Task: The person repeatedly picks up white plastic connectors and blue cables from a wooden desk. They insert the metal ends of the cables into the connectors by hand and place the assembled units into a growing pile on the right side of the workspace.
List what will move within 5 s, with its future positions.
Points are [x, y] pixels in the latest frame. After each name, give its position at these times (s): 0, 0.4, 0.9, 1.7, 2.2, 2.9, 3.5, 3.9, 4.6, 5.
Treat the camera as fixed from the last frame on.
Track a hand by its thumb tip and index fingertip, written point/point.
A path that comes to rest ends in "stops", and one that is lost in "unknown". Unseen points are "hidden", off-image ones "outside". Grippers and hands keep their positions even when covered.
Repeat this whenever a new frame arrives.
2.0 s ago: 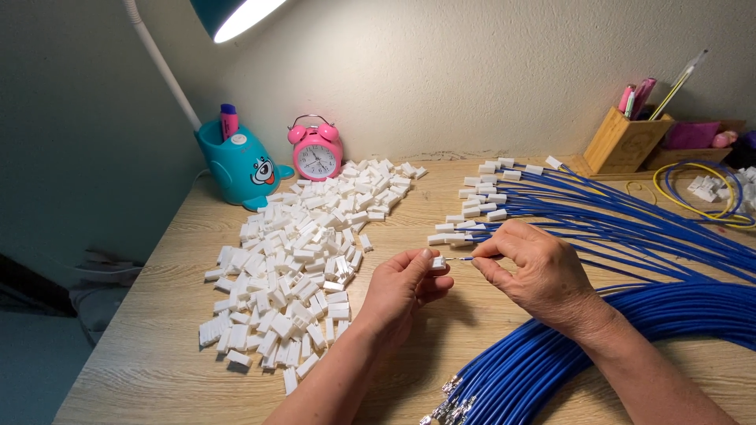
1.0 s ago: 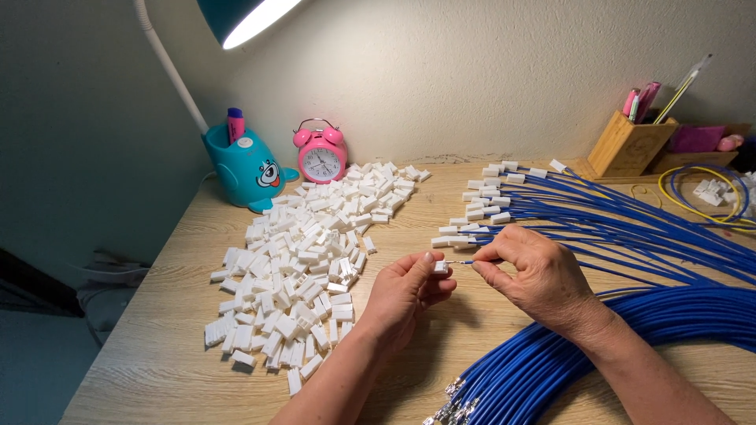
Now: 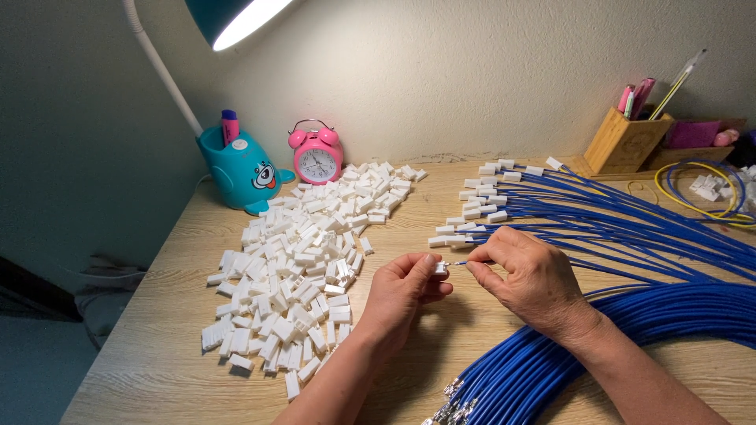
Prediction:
white plastic connector: [441, 269] [446, 272] [450, 275] [454, 256] stops
blue cable with metal terminal: [463, 262] [457, 268] [581, 281] [589, 256] stops
blue cable with metal terminal: hidden hidden hidden hidden [478, 354] [478, 276] [485, 262] [470, 255] [588, 260] [590, 262]
left hand: [434, 254]/[441, 256] [441, 260]/[446, 266] [446, 262]/[452, 270] [358, 251]/[365, 250] [386, 264]/[389, 261] [434, 283]/[429, 279] [440, 272]/[439, 257] [446, 267]/[451, 254] [444, 267]/[448, 259] [443, 267]/[448, 260]
right hand: [469, 260]/[476, 264] [463, 270]/[465, 270] [459, 273]/[462, 274] [492, 324]/[489, 320] [505, 346]/[503, 345] [482, 272]/[478, 278] [471, 263]/[474, 240] [476, 252]/[472, 253] [471, 260]/[472, 259] [468, 263]/[470, 263]

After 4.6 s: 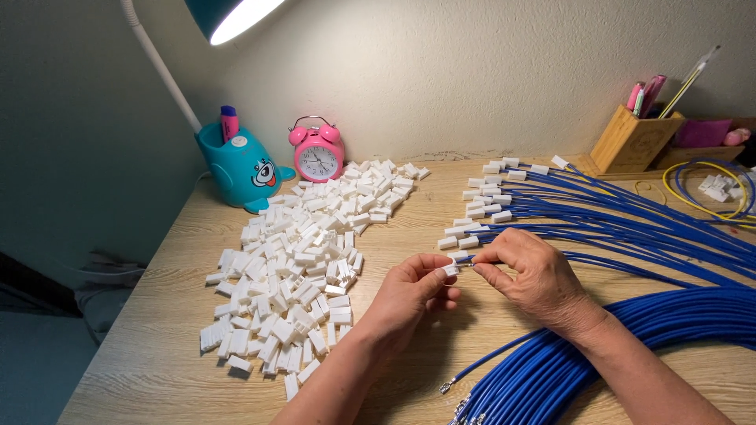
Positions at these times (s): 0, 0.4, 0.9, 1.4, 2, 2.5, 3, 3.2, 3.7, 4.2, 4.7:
left hand: [447, 270]/[451, 262] [446, 271]/[451, 263] [442, 268]/[447, 261] [447, 271]/[451, 266] [449, 269]/[451, 267] [443, 269]/[448, 264] [439, 270]/[445, 264] [440, 270]/[447, 264] [442, 270]/[449, 264] [447, 272]/[454, 266] [430, 266]/[434, 243]
right hand: [475, 263]/[476, 263] [472, 266]/[474, 267] [479, 259]/[482, 262] [478, 264]/[477, 263] [474, 263]/[478, 266] [475, 262]/[478, 266] [475, 265]/[477, 269] [474, 267]/[477, 269] [471, 270]/[476, 273] [472, 272]/[476, 276] [485, 245]/[484, 234]

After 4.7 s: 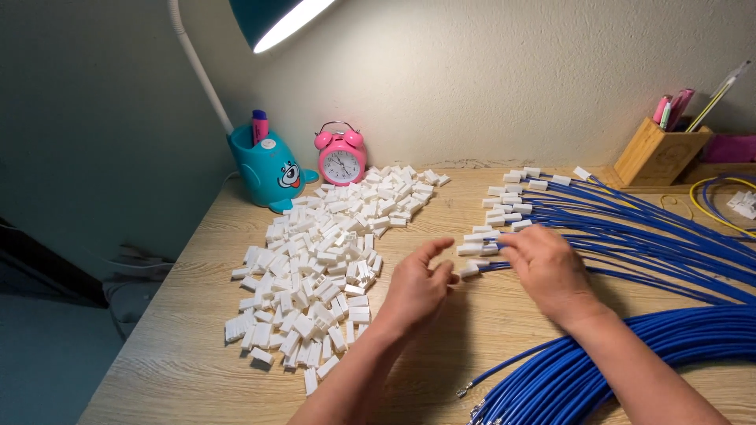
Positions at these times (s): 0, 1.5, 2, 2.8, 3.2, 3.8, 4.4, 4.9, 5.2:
blue cable with metal terminal: [608, 273] [631, 278] hidden hidden hidden hidden hidden hidden hidden
white plastic connector: hidden [455, 271] [460, 277] [457, 278] [459, 277] [462, 280] [465, 287] [468, 277] [468, 277]
blue cable with metal terminal: hidden [493, 256] [482, 272] [484, 271] [485, 272] [485, 275] [476, 285] [494, 272] [590, 279]
left hand: [448, 269]/[453, 247] [465, 283]/[463, 262] [475, 284]/[469, 266] [462, 292]/[463, 262] [459, 283]/[464, 263] [455, 279]/[463, 271] [462, 284]/[467, 278] [381, 250]/[383, 242] [358, 258]/[356, 259]
right hand: [504, 251]/[503, 241] [510, 259]/[500, 259] [491, 271]/[488, 265] [491, 272]/[491, 268] [491, 275]/[491, 270] [492, 275]/[492, 275] [483, 282]/[484, 284] [514, 271]/[505, 249] [496, 377]/[497, 373]

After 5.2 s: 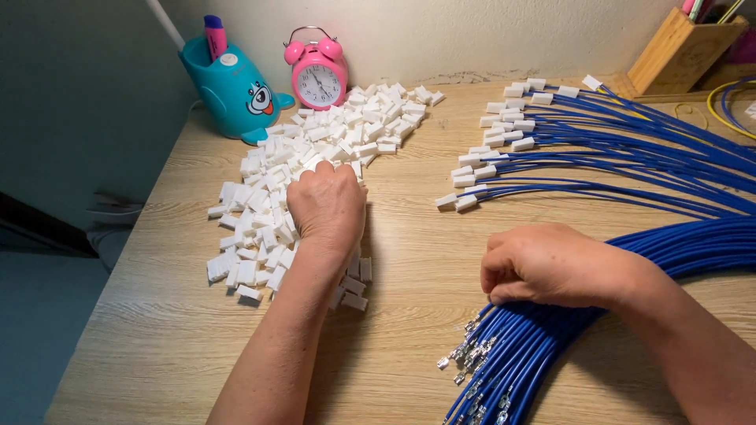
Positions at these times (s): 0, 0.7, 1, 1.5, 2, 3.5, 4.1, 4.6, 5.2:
white plastic connector: hidden hidden hidden hidden [445, 176] [458, 200] [471, 212] [468, 183] [468, 183]
blue cable with metal terminal: [484, 311] [478, 253] [492, 193] [513, 201] [497, 139] [504, 179] [661, 174] [667, 179] [667, 179]
bunch of blue cables with white connectors: [641, 142] [641, 142] [641, 142] [641, 142] [667, 131] stops
left hand: [347, 191]/[345, 192] [350, 192]/[351, 194] [362, 188]/[360, 185] [387, 191]/[383, 194] [449, 178]/[451, 165] [459, 212]/[463, 190] [469, 218]/[477, 202] [366, 193]/[375, 180] [355, 204]/[364, 204]
right hand: [495, 302]/[495, 299] [494, 258]/[494, 259] [493, 196]/[481, 199] [488, 206]/[483, 207] [485, 156]/[485, 157] [496, 192]/[496, 195] [480, 205]/[485, 209] [513, 237]/[507, 218] [509, 316]/[509, 320]

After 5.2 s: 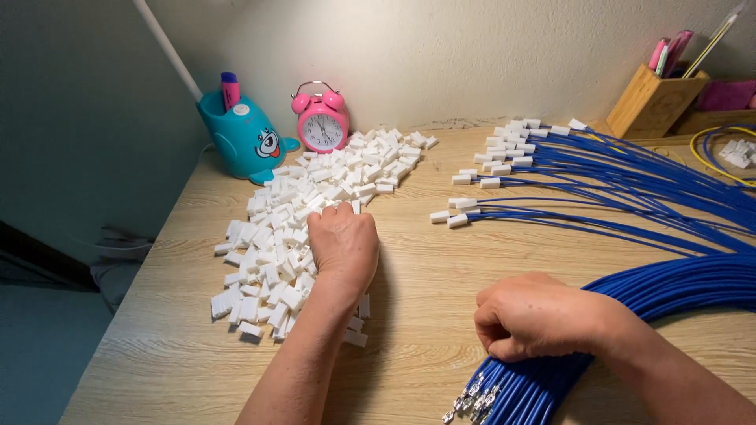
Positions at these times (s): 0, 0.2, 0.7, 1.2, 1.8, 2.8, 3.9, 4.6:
white plastic connector: hidden hidden [450, 225] [454, 220] [466, 244] [453, 233] [449, 240] [453, 245]
blue cable with metal terminal: hidden [486, 372] [486, 373] [473, 261] [462, 226] [483, 221] [479, 234] [467, 243]
left hand: [353, 239]/[362, 238] [401, 220]/[387, 224] [441, 224]/[443, 227] [444, 222]/[442, 220] [454, 228]/[460, 236] [452, 235]/[453, 223] [442, 234]/[455, 229] [448, 241]/[459, 235]
right hand: [500, 348]/[500, 353] [495, 361]/[499, 355] [496, 364]/[498, 359] [495, 266]/[491, 266] [475, 229]/[469, 226] [499, 222]/[496, 222] [491, 233]/[491, 234] [476, 240]/[477, 242]

